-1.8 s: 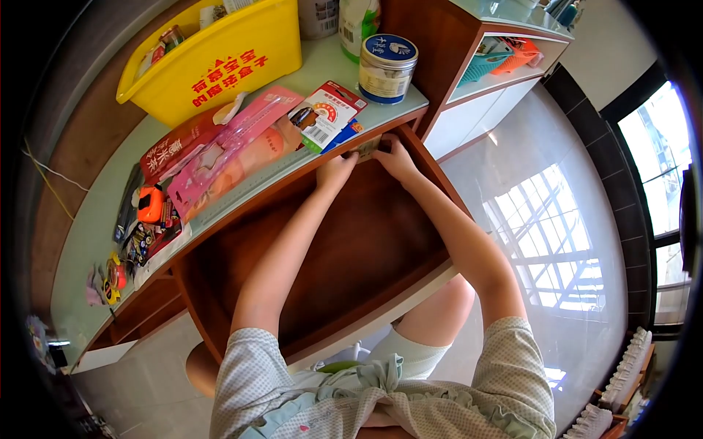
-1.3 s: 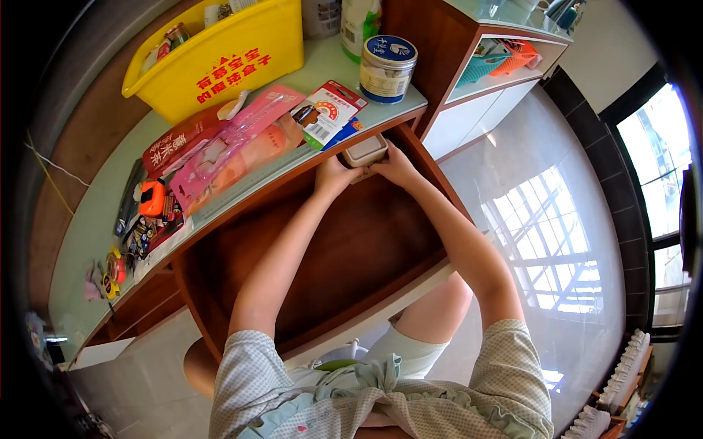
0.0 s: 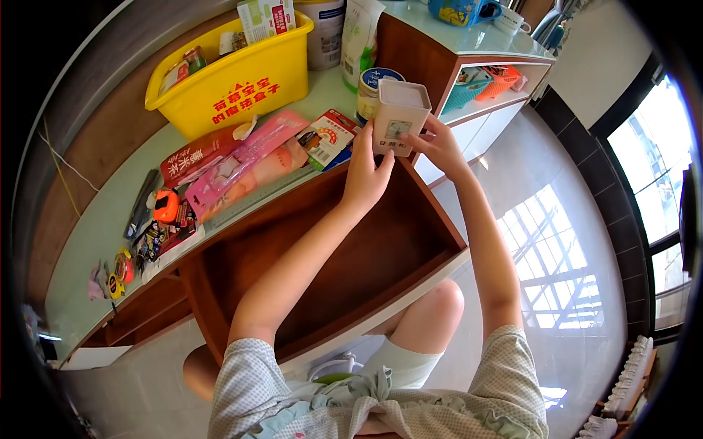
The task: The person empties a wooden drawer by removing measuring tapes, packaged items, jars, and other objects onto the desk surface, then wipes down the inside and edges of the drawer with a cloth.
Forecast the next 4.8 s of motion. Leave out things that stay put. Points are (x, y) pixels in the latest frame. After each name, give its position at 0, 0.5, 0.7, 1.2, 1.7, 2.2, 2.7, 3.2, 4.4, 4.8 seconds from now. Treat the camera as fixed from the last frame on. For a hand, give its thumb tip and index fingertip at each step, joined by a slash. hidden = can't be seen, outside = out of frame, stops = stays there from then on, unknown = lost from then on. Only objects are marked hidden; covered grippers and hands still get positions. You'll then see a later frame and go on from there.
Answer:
beige rectangular tea tin: (400, 117) (383, 105) (378, 103) stops
pink and gray cleaning cloth: (98, 281) (98, 281) (98, 281) (98, 281) (98, 281) (98, 281) (98, 281) (92, 289) (179, 325) (228, 316)
left hand: (391, 153)/(371, 119) (387, 145)/(358, 109) (384, 146)/(353, 110) (372, 170)/(346, 131) (277, 248)/(240, 205) (137, 336)/(117, 322) (97, 314)/(91, 301) (95, 306)/(90, 304) (163, 338)/(159, 331) (206, 333)/(193, 322)
right hand: (402, 137)/(406, 114) (387, 121)/(393, 99) (381, 121)/(390, 99) (390, 141)/(410, 111) (284, 239)/(272, 215) (156, 330)/(144, 327) (105, 316)/(99, 311) (95, 302)/(93, 300) (180, 336)/(174, 321) (235, 317)/(239, 309)

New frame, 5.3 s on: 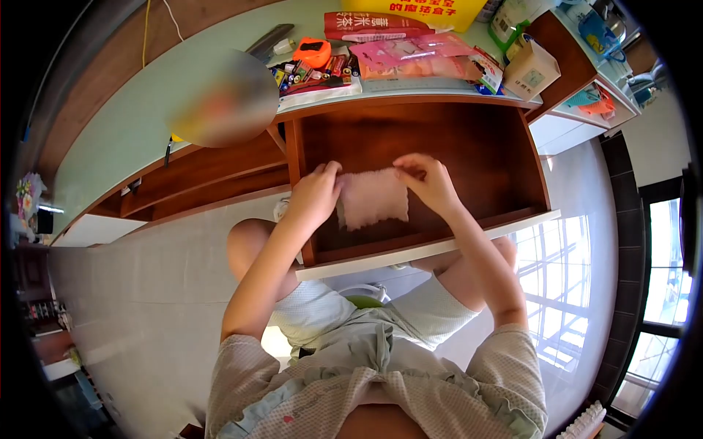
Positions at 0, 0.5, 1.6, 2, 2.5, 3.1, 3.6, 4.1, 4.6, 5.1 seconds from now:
pink and gray cleaning cloth: (372, 198) (359, 181) (369, 128) (321, 159) (346, 215) (406, 127) (388, 123) (387, 183) (356, 211) (403, 207)
left hand: (340, 186)/(337, 174) (320, 181)/(328, 152) (304, 186)/(284, 157) (305, 184)/(285, 156) (304, 185)/(283, 157) (356, 168)/(354, 140) (349, 161)/(343, 140) (343, 155)/(343, 142) (344, 155)/(343, 135) (359, 163)/(354, 138)
right hand: (399, 177)/(398, 167) (359, 208)/(347, 180) (361, 134)/(362, 113) (319, 177)/(312, 152) (358, 229)/(331, 220) (402, 139)/(402, 116) (390, 130)/(384, 112) (399, 195)/(378, 182) (359, 224)/(338, 218) (418, 225)/(399, 224)

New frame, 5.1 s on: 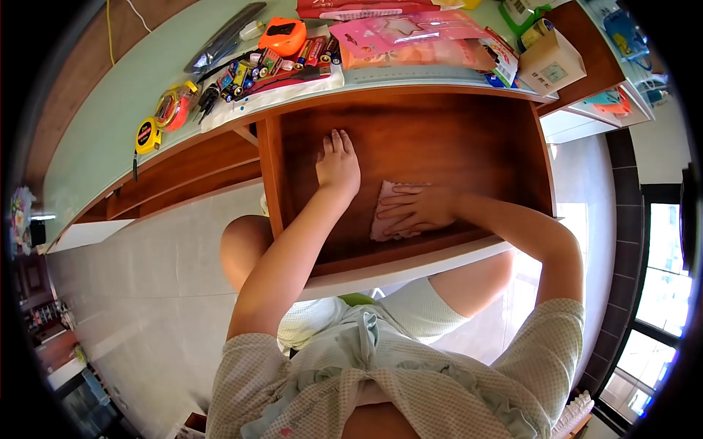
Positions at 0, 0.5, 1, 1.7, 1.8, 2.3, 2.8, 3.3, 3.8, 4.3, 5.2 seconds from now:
pink and gray cleaning cloth: (395, 211) (362, 113) (424, 113) (403, 173) (391, 210) (434, 200) (423, 108) (447, 113) (429, 149) (458, 192) (447, 106)
left hand: (346, 160)/(340, 131) (341, 158)/(337, 122) (372, 168)/(378, 141) (361, 163)/(377, 144) (360, 162)/(376, 143) (396, 153)/(401, 126) (407, 153)/(407, 125) (410, 154)/(412, 131) (400, 153)/(410, 128) (412, 156)/(429, 134) (417, 161)/(443, 142)
right hand: (411, 232)/(390, 230) (362, 126)/(352, 104) (417, 126)/(417, 102) (411, 196)/(389, 183) (402, 232)/(379, 226) (448, 223)/(427, 217) (418, 116)/(420, 94) (438, 120)/(442, 100) (430, 174)/(418, 148) (468, 219)/(450, 207) (444, 112)/(442, 92)

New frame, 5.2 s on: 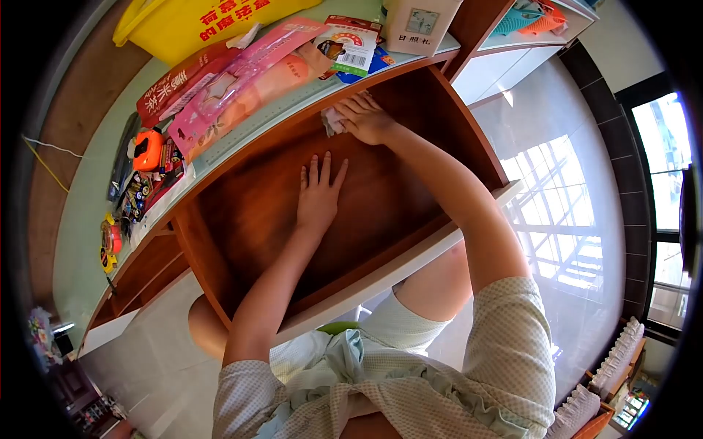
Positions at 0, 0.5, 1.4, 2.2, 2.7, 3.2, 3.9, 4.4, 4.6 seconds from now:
pink and gray cleaning cloth: (344, 115) (374, 97) (407, 131) (375, 243) (445, 206) (438, 215) (428, 227) (425, 232) (370, 263)
right hand: (342, 123)/(335, 103) (371, 101)/(379, 77) (402, 152)/(405, 122) (376, 247)/(381, 242) (448, 204)/(450, 206) (455, 201)/(462, 200) (421, 228)/(426, 226) (417, 235)/(421, 232) (361, 263)/(369, 264)

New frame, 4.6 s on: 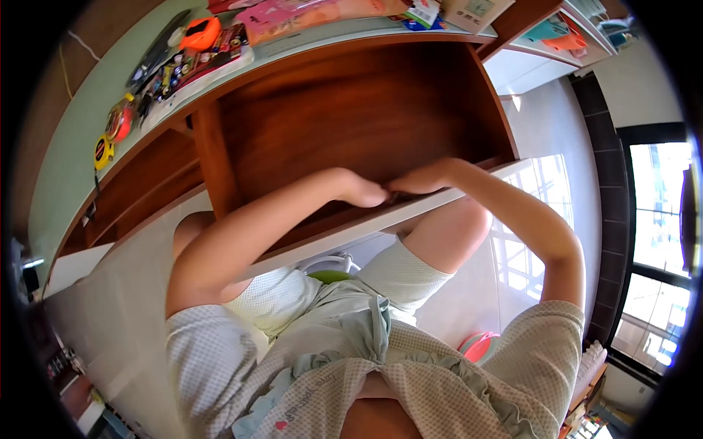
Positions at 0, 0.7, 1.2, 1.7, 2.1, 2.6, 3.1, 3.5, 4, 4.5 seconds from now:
pink and gray cleaning cloth: (391, 196) (325, 224) (281, 241) (338, 217) (311, 223) (324, 226) (344, 218) (405, 195) (486, 170) (498, 164)
left hand: (391, 196)/(376, 202) (322, 227)/(325, 227) (272, 249)/(257, 254) (322, 231)/(322, 226) (295, 257)/(296, 246) (319, 252)/(299, 253) (344, 241)/(328, 245) (406, 211)/(393, 215) (494, 182)/(474, 182) (499, 181)/(486, 175)
right hand: (388, 189)/(388, 198) (317, 212)/(317, 214) (269, 243)/(270, 242) (338, 218)/(332, 219) (311, 249)/(308, 240) (330, 249)/(326, 238) (344, 236)/(351, 226) (403, 207)/(410, 204) (488, 173)/(486, 172) (505, 165)/(503, 166)

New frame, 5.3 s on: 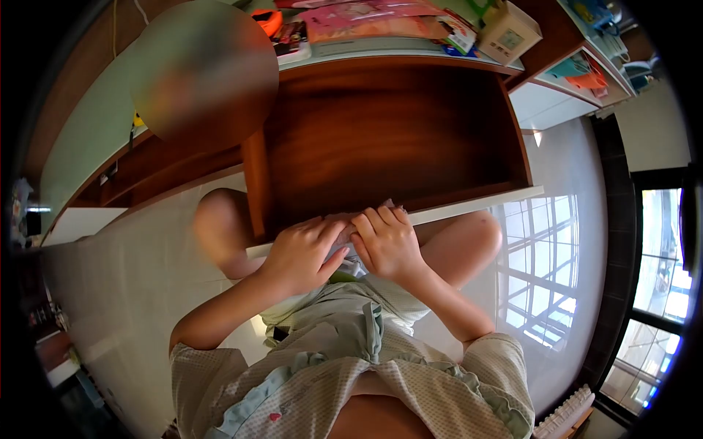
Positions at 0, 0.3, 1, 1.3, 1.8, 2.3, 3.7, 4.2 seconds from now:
pink and gray cleaning cloth: (350, 227) (304, 235) (239, 144) (249, 131) (242, 108) (250, 144) (262, 114) (273, 184)
left hand: (341, 248)/(343, 225) (293, 252)/(293, 238) (209, 133)/(220, 136) (222, 130)/(215, 123) (236, 115)/(238, 100) (241, 157)/(240, 141) (245, 143)/(241, 122) (246, 143)/(240, 123)
right hand: (356, 237)/(361, 224) (309, 251)/(313, 234) (252, 117)/(254, 123) (276, 120)/(286, 97) (245, 119)/(255, 91) (249, 158)/(263, 133) (258, 104)/(250, 120) (260, 161)/(253, 180)

